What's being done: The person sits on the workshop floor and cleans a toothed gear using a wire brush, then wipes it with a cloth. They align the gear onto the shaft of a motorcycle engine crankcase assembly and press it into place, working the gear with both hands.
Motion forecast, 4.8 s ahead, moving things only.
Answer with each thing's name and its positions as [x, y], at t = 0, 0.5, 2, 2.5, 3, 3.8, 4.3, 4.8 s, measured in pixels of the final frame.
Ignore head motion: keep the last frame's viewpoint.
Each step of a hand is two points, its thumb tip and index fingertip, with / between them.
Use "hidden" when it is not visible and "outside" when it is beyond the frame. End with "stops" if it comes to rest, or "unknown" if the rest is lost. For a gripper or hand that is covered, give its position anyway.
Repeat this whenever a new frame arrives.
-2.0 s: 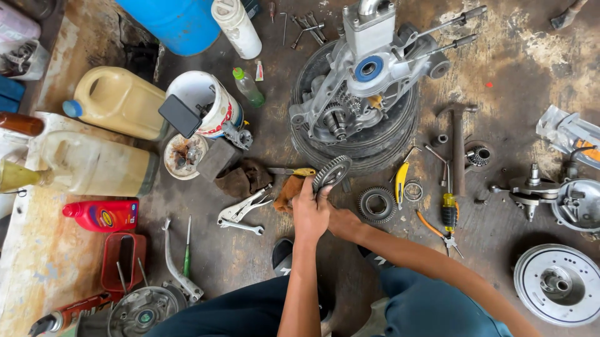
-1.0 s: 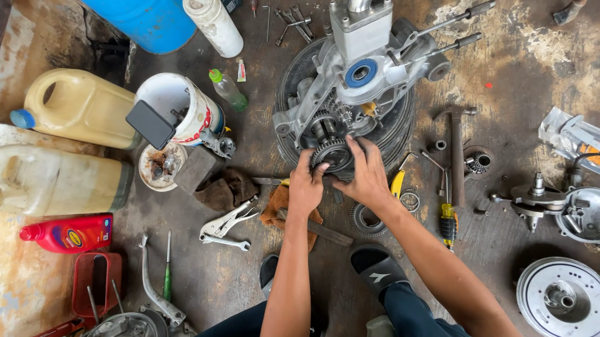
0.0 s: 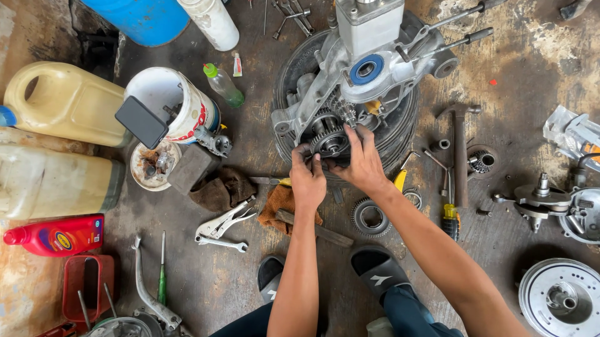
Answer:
large toothed steel gear: [331, 144] [331, 143] [331, 137] [330, 135] [328, 131] [331, 125] stops
left hand: [315, 155]/[310, 147] [314, 152]/[308, 147] [311, 147]/[306, 145] [311, 148]/[306, 146] [312, 146]/[308, 144] [329, 142]/[321, 116] stops
right hand: [332, 159]/[346, 124] [324, 154]/[348, 124] [325, 149]/[349, 123] [325, 149]/[348, 122] [324, 145]/[346, 120] [332, 150]/[338, 146] stops

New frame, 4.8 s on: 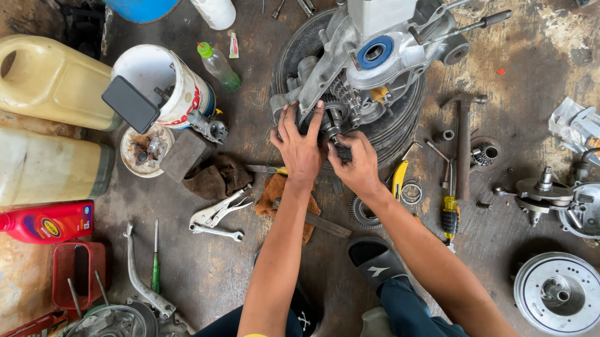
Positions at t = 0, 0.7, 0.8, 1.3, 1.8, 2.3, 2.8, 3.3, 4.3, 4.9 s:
orange cloth rag: [272, 198] [272, 198] [272, 198] [272, 198] [272, 198] [272, 198] [272, 198] [272, 198] [272, 198] [291, 204]
long flat wire brush: [317, 220] [317, 220] [317, 220] [317, 220] [317, 220] [317, 220] [317, 220] [317, 220] [317, 220] [295, 216]
left hand: [325, 132]/[322, 102] [326, 133]/[324, 104] [328, 138]/[324, 103] [327, 132]/[326, 102] [323, 130]/[328, 102] [302, 146]/[285, 128] [301, 137]/[305, 143] [294, 140]/[306, 139] [272, 155]/[293, 148] [263, 205]/[254, 206]
right hand: [330, 142]/[337, 139] [329, 142]/[367, 102] [333, 143]/[369, 104] [336, 140]/[369, 102] [334, 142]/[367, 117] [330, 136]/[341, 128] [346, 136]/[359, 130] [351, 125]/[361, 123] [381, 135]/[354, 145] [315, 230]/[314, 201]

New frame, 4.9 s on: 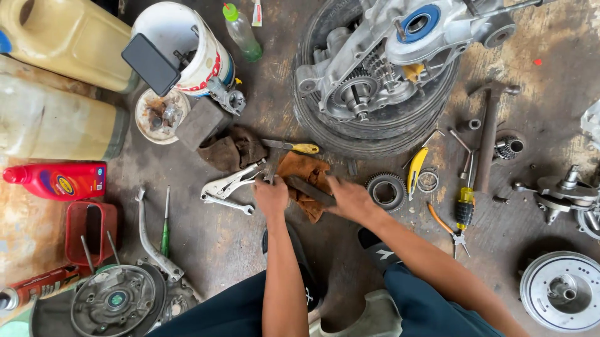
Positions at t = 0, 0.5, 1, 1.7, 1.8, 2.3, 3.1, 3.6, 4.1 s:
orange cloth rag: [304, 180] [297, 181] [296, 153] [302, 180] [310, 179] [312, 183] [287, 167] [277, 195] [277, 195]
long flat wire brush: [310, 191] [335, 174] hidden hidden hidden [361, 192] stops
left hand: [275, 178]/[265, 179] [272, 174]/[269, 174] [298, 151]/[289, 142] [278, 148]/[303, 152] [298, 153]/[299, 169] [298, 159]/[300, 197] [297, 163]/[278, 168] [303, 136]/[297, 138] [298, 133]/[306, 140]
right hand: [328, 206]/[329, 178] [349, 198]/[356, 174] [300, 199]/[295, 175] [302, 182]/[300, 152] [308, 170]/[309, 146] [310, 169]/[311, 160] [349, 110]/[372, 88] [354, 102]/[379, 98] [387, 95]/[351, 112]

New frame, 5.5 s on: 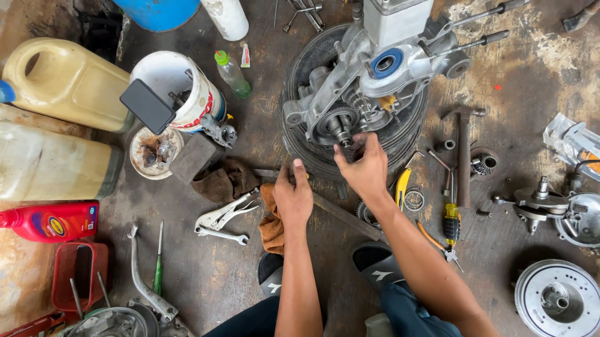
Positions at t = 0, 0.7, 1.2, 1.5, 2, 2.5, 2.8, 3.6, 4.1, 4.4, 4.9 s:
orange cloth rag: [271, 223] [282, 217] stops
left hand: [292, 162]/[302, 171] [334, 125]/[340, 134] [333, 125]/[341, 135] [332, 126]/[340, 137] [331, 128]/[338, 140] [327, 123]/[339, 137] [328, 119]/[342, 133] [334, 122]/[341, 135] [323, 108]/[345, 130] [323, 108]/[342, 134] [328, 95]/[345, 124]
right hand: [339, 148]/[357, 140] [347, 146]/[351, 155] [347, 144]/[351, 156] [348, 144]/[350, 155] [349, 146]/[349, 157] [343, 147]/[352, 151] [345, 147]/[350, 155] [350, 143]/[349, 160] [351, 143]/[345, 160] stops

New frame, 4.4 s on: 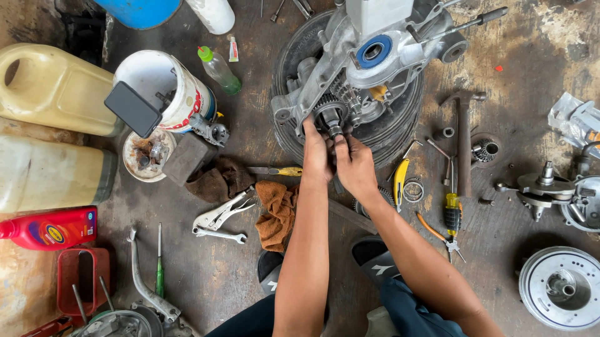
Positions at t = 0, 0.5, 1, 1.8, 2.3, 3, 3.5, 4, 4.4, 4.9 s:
large toothed steel gear: [330, 115] [329, 115] [329, 116] [328, 115] [330, 115] [330, 115] [329, 118] [333, 121] [333, 126] [332, 131]
left hand: [309, 101]/[330, 126] [312, 88]/[333, 116] [306, 92]/[333, 118] [306, 92]/[333, 119] [305, 95]/[338, 118] [309, 90]/[338, 116] [305, 101]/[337, 117] [309, 117]/[339, 131] [309, 122]/[343, 138] [312, 126]/[340, 142]
right hand: [341, 134]/[335, 155] [339, 137]/[335, 155] [339, 138]/[339, 156] [340, 137]/[338, 158] [340, 137]/[338, 157] [341, 136]/[335, 157] [339, 142]/[338, 160] [345, 127]/[352, 120] [358, 126]/[354, 119] [357, 129]/[353, 125]

